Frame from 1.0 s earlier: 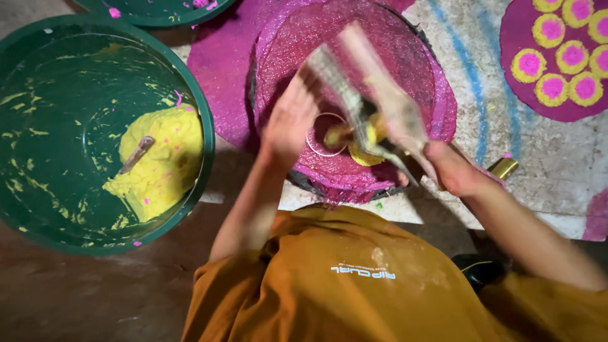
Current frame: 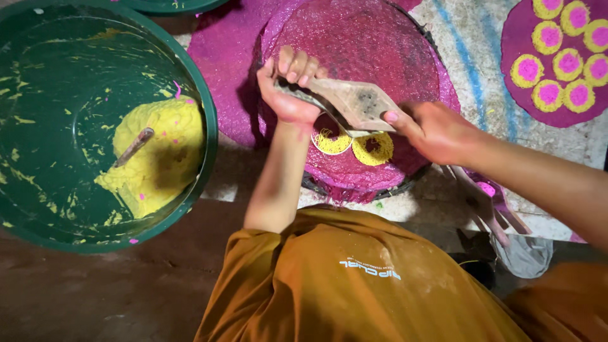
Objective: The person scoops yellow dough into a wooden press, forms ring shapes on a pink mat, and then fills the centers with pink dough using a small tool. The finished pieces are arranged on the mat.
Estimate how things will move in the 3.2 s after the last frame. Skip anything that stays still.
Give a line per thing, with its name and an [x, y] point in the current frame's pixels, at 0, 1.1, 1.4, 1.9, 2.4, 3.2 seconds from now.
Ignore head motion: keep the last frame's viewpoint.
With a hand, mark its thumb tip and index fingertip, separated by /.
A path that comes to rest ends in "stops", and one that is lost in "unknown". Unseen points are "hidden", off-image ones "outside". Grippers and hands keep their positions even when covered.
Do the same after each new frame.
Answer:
wooden dough press with brass barrel (yellow dough): [351, 105] [357, 102] [392, 84] [469, 99] [369, 113] [57, 179]
white plastic ring mold: [332, 137] [332, 137] [332, 137] [321, 99] [305, 87] [305, 87]
left hand: [270, 61]/[284, 73] [296, 87]/[328, 96] [322, 137]/[307, 98] [337, 133]/[301, 57] [258, 169]/[228, 77] outside
right hand: [387, 115]/[398, 124] [402, 117]/[408, 134] [435, 120]/[408, 127] [490, 152]/[440, 134] [412, 124]/[360, 180] [72, 169]/[147, 167]

